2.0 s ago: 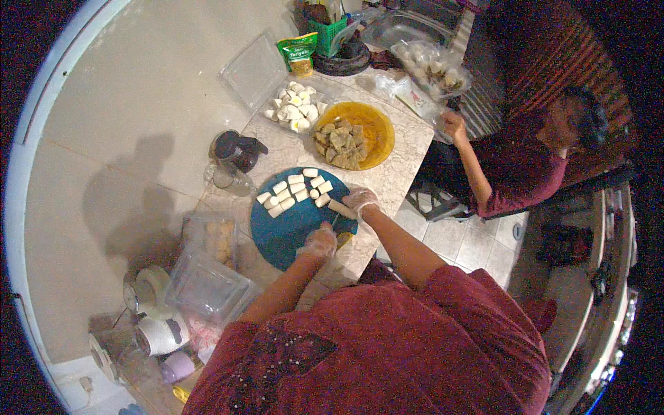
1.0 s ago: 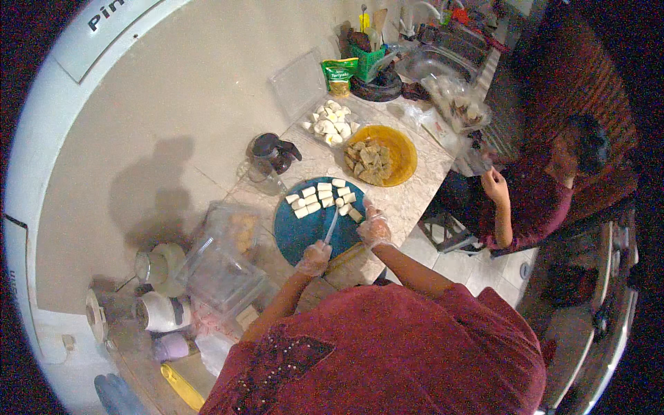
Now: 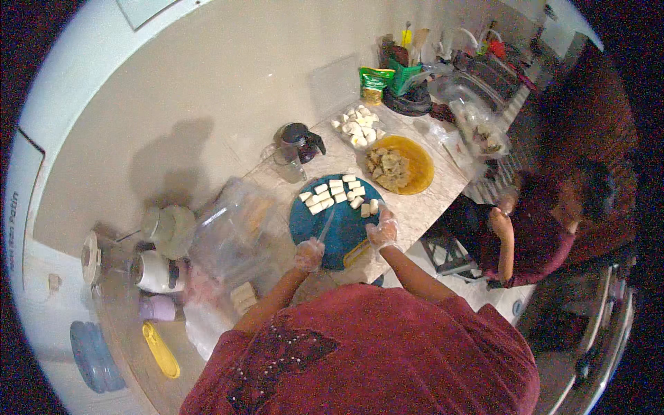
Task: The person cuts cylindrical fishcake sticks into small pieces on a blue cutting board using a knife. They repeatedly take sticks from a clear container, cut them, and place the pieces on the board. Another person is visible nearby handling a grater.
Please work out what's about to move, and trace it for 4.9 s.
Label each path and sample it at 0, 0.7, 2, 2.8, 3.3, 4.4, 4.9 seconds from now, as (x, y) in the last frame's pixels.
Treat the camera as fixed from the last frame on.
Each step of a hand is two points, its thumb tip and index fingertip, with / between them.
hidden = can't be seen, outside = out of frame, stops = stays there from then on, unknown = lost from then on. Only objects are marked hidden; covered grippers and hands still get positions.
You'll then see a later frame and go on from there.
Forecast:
kitchen knife: (327, 226) (262, 249) hidden (235, 274) (242, 265) hidden (303, 239)
cylindrical fishcake stick: hidden (240, 296) (240, 296) (249, 295) (254, 286) (242, 300) (327, 236)
left hand: (323, 248)/(316, 247) (257, 268)/(253, 265) (245, 281)/(239, 278) (244, 287)/(243, 284) (257, 284)/(250, 274) (246, 289)/(249, 283) (297, 268)/(294, 252)
right hand: (369, 225)/(381, 203) (286, 286)/(276, 277) (273, 287)/(265, 280) (266, 288)/(258, 281) (261, 293)/(258, 279) (245, 292)/(252, 297) (323, 231)/(338, 226)

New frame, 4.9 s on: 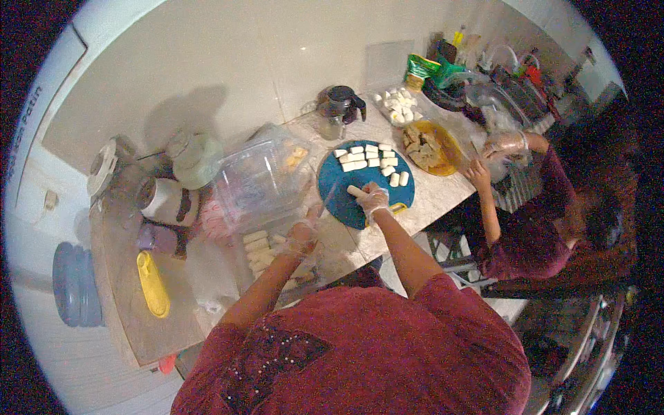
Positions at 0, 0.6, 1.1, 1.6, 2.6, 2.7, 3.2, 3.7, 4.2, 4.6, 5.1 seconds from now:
kitchen knife: (329, 195) (357, 199) (359, 198) (357, 200) (356, 202) (356, 202) (358, 206) (357, 208) (350, 199) (331, 205) (333, 205)
cylindrical fishcake stick: (358, 193) (363, 197) (361, 197) (361, 196) (361, 199) (361, 200) (363, 200) (362, 202) (359, 195) (352, 191) (367, 170)
left hand: (316, 223)/(316, 207) (348, 215)/(345, 204) (348, 214)/(348, 203) (347, 216)/(345, 206) (345, 217)/(344, 209) (346, 219)/(344, 213) (350, 218)/(347, 220) (349, 219)/(345, 221) (338, 225)/(335, 224) (329, 233)/(327, 231) (332, 229)/(328, 229)
right hand: (350, 191)/(363, 192) (357, 196)/(369, 205) (377, 203)/(374, 195) (369, 195)/(367, 193) (370, 196)/(369, 196) (371, 196)/(369, 195) (378, 206)/(373, 199) (372, 202)/(370, 200) (360, 204)/(368, 187) (356, 198)/(347, 192) (367, 177)/(362, 170)

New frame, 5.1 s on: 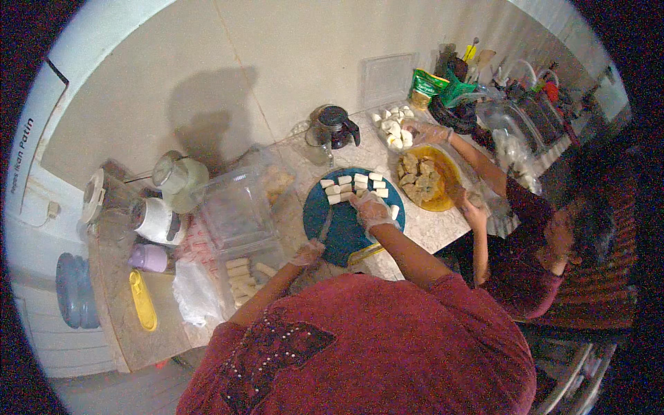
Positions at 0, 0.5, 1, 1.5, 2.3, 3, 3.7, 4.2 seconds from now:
kitchen knife: (326, 225) (308, 199) (270, 229) (307, 221) (338, 233) (344, 226) (341, 230) (336, 238)
cylindrical fishcake stick: (267, 270) (267, 270) (267, 270) (336, 223) (339, 230) stops
left hand: (322, 250)/(319, 249) (297, 217)/(293, 215) (267, 240)/(262, 238) (295, 239)/(298, 230) (322, 249)/(322, 242) (322, 244)/(322, 238) (322, 249)/(320, 245) (325, 252)/(320, 249)
right hand: (356, 206)/(352, 198) (316, 233)/(310, 224) (269, 258)/(269, 252) (331, 220)/(340, 213) (336, 231)/(344, 236) (334, 228)/(346, 235) (335, 230)/(346, 237) (351, 228)/(351, 227)

